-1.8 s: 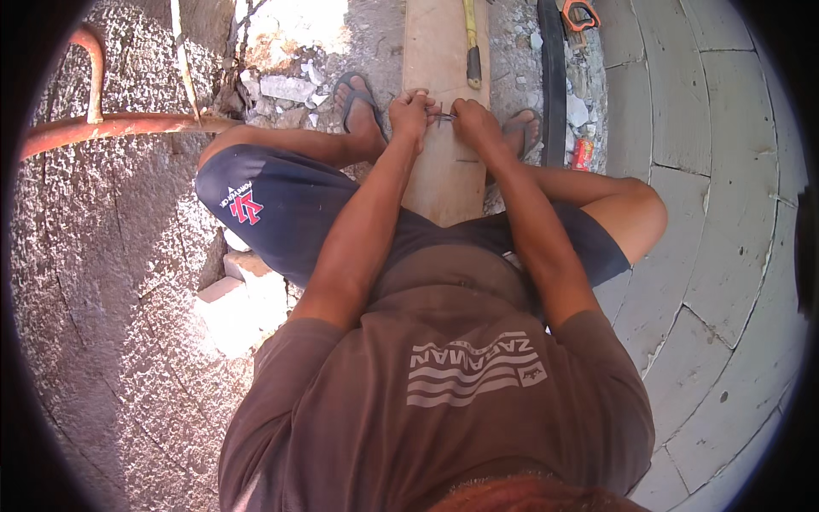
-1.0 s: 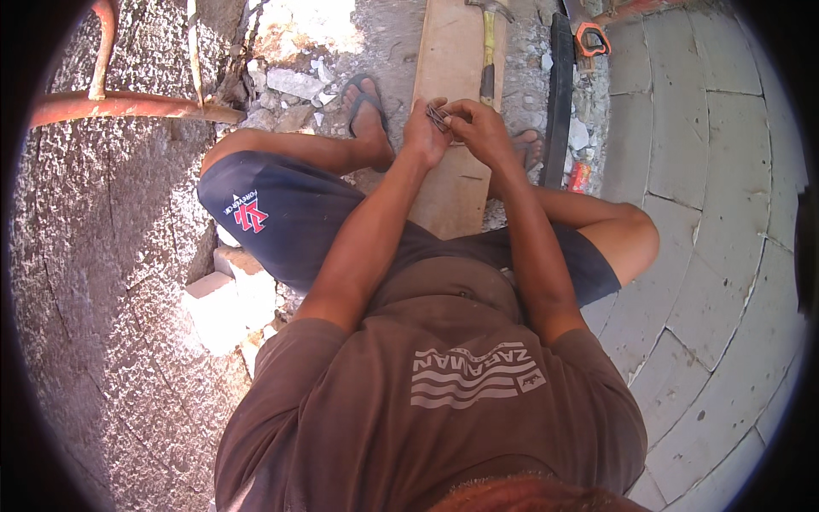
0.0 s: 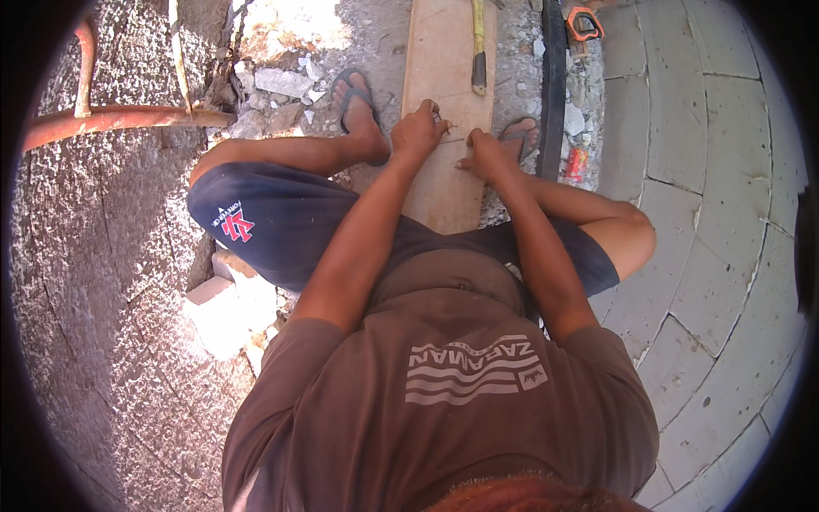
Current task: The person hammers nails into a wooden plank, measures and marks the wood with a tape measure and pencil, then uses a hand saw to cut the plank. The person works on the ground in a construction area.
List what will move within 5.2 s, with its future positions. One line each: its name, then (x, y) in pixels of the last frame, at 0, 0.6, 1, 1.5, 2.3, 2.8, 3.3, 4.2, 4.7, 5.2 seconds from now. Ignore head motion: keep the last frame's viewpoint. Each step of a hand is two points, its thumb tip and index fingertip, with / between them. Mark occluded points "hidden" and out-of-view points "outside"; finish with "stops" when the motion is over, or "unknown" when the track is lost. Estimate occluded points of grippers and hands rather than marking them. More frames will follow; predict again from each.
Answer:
claw hammer with yellow handle: (479, 36) (479, 36) (479, 34) (477, 30) (494, 15) outside outside outside outside outside
bunch of metal nails: (435, 113) (406, 70) (404, 65) (406, 57) (485, 36) (444, 16) outside outside stops
left hand: (446, 125)/(432, 116) (427, 70)/(405, 68) (425, 60)/(404, 55) (426, 60)/(408, 62) (489, 46)/(475, 25) (455, 15)/(453, 14) outside outside stops
right hand: (460, 158)/(471, 143) (478, 71)/(496, 59) (470, 51)/(490, 44) (470, 48)/(486, 41) (479, 31)/(480, 24) (466, 3)/outside outside outside outside outside

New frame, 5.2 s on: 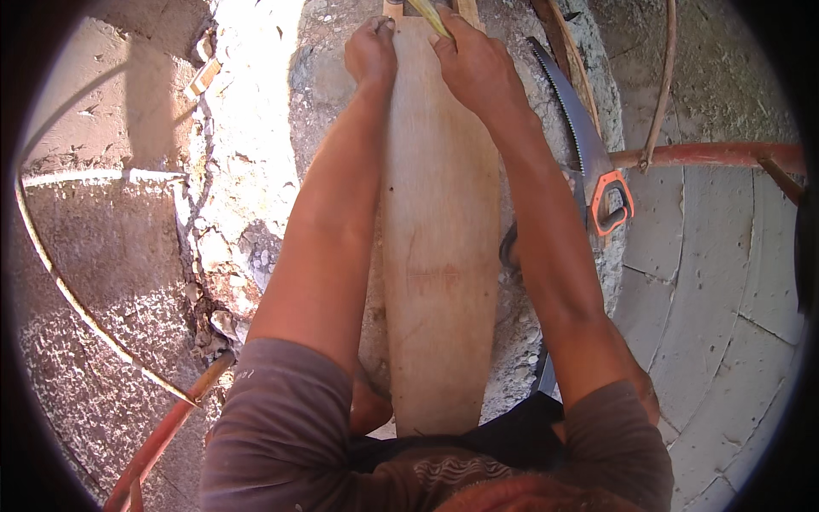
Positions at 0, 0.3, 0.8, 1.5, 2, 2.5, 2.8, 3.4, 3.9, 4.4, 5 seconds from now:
claw hammer with yellow handle: (438, 26) (435, 47) (469, 25) (500, 11) (463, 23) (438, 56) (517, 12) (439, 28) (448, 22) (497, 231) (497, 356)
bunch of metal nails: (381, 27) (382, 29) hidden hidden hidden hidden hidden hidden hidden (450, 258) hidden
left hand: (391, 23)/(386, 20) (391, 24)/(385, 21) (372, 28)/(367, 26) (374, 44)/(368, 44) (375, 43)/(368, 44) (378, 42)/(371, 44) (374, 44)/(370, 47) (376, 43)/(369, 46) (371, 43)/(367, 46) (456, 259)/(463, 247) (475, 378)/(487, 377)
right hand: (434, 33)/(443, 11) (432, 54)/(439, 33) (466, 40)/(478, 5) (485, 22)/outside (447, 51)/(451, 28) (439, 48)/(441, 18) (472, 19)/outside (443, 41)/(452, 7) (454, 57)/(457, 15) (470, 257)/(473, 243) (473, 380)/(485, 351)

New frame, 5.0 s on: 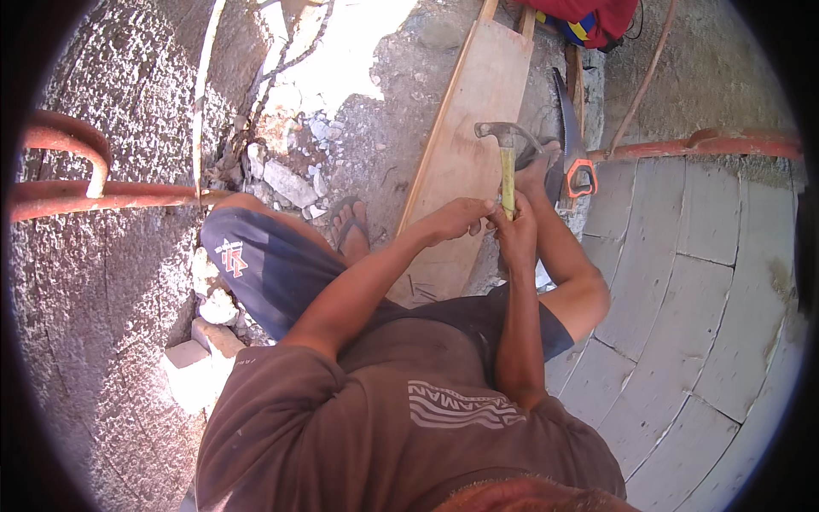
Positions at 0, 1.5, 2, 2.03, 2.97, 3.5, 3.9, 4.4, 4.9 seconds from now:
claw hammer with yellow handle: (508, 189) (504, 184) (491, 173) (490, 174) (504, 92) (523, 88) (535, 81) (575, 67) (578, 68)
bunch of metal nails: hidden (464, 180) (451, 60) (451, 60) (458, 72) (457, 72) (453, 72) hidden hidden
left hand: (492, 200)/(491, 223) (481, 177)/(480, 171) (467, 62)/(465, 64) (466, 63)/(464, 64) (467, 74)/(463, 70) (466, 76)/(463, 73) (462, 77)/(459, 70) (450, 114)/(442, 106) (451, 113)/(441, 104)
right hand: (489, 204)/(498, 191) (490, 182)/(493, 183) (482, 181)/(483, 176) (481, 181)/(483, 176) (503, 98)/(512, 87) (515, 103)/(525, 92) (524, 96)/(538, 84) (555, 76)/(578, 66) (546, 82)/(571, 71)

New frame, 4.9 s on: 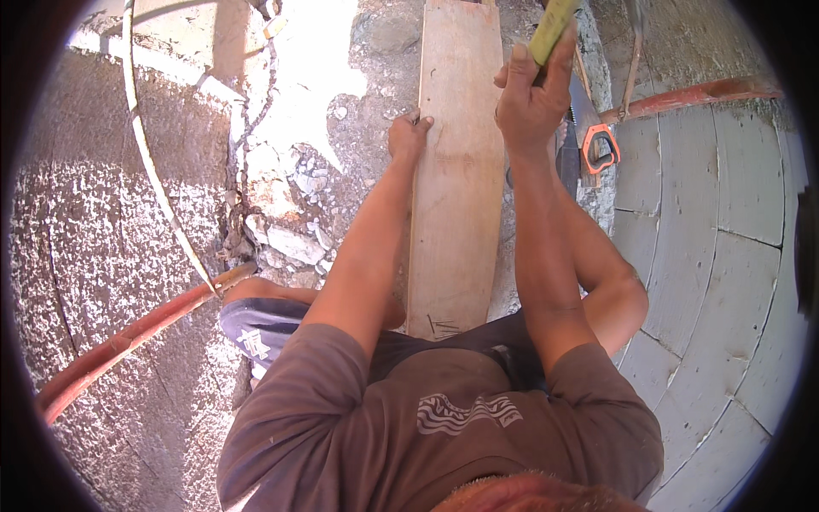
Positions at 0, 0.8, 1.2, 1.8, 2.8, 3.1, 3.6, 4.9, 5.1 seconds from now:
claw hammer with yellow handle: (548, 36) (506, 49) (477, 78) (659, 64) (481, 230) (490, 225) (495, 224) (464, 198) (484, 186)
bunch of metal nails: hidden hidden hidden hidden (480, 248) (464, 256) (429, 217) (419, 160) hidden
left hand: (431, 121)/(419, 113) (434, 122)/(422, 113) (435, 120)/(421, 111) (433, 119)/(420, 110) (486, 246)/(489, 237) (476, 263)/(480, 248) (442, 211)/(443, 203) (425, 163)/(424, 158) (424, 166)/(418, 158)
right hand: (512, 70)/(540, 42) (487, 94)/(514, 66) (476, 99)/(486, 84) (551, 69)/(546, 54) (480, 263)/(483, 252) (475, 253)/(481, 245) (470, 234)/(475, 229) (473, 228)/(482, 218) (487, 222)/(496, 209)

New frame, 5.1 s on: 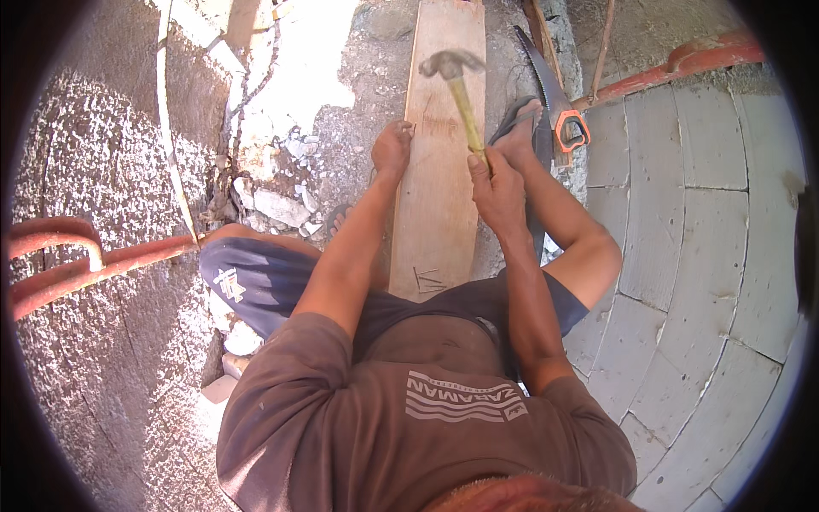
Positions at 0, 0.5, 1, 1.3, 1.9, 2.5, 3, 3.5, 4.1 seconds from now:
claw hammer with yellow handle: (471, 128) (472, 125) (457, 135) (529, 156) (444, 170) (441, 160) (450, 172) stops
bunch of metal nails: hidden hidden hidden hidden hidden (363, 165) (398, 218) (403, 203) (417, 140)
left hand: (411, 134)/(405, 127) (408, 161)/(402, 151) (408, 159)/(403, 149) (408, 162)/(402, 152) (404, 161)/(398, 155) (379, 155)/(384, 162) (408, 221)/(400, 220) (413, 204)/(409, 205) (418, 146)/(424, 124)
right hand: (473, 160)/(480, 154) (473, 152)/(475, 156) (462, 157)/(463, 163) (471, 156)/(478, 151) (454, 188)/(464, 180) (444, 190)/(453, 183) (436, 247)/(433, 222) (430, 275)/(422, 264) (484, 281)/(476, 245)

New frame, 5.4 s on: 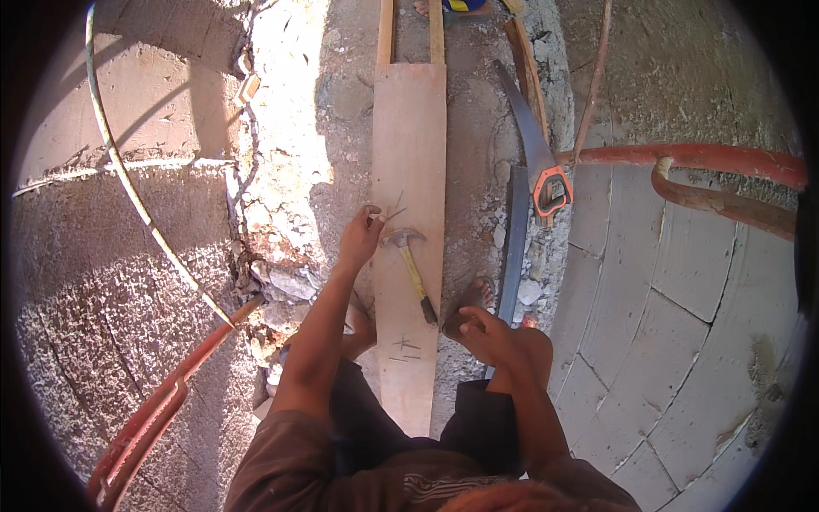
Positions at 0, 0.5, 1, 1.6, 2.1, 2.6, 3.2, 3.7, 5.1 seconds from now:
bunch of metal nails: (389, 214) (400, 365) (400, 365) (400, 365) (400, 365) (400, 365) (400, 365) (400, 365) hidden
left hand: (381, 220)/(375, 215) (295, 402)/(295, 396) (314, 475)/(314, 467) (409, 499)/(411, 488) (444, 486)/(444, 477) (455, 503)/(457, 492) (466, 505)/(469, 495) (469, 504)/(471, 494) (502, 503)/(507, 493)
right hand: (462, 331)/(463, 314) (500, 364)/(501, 343) unknown

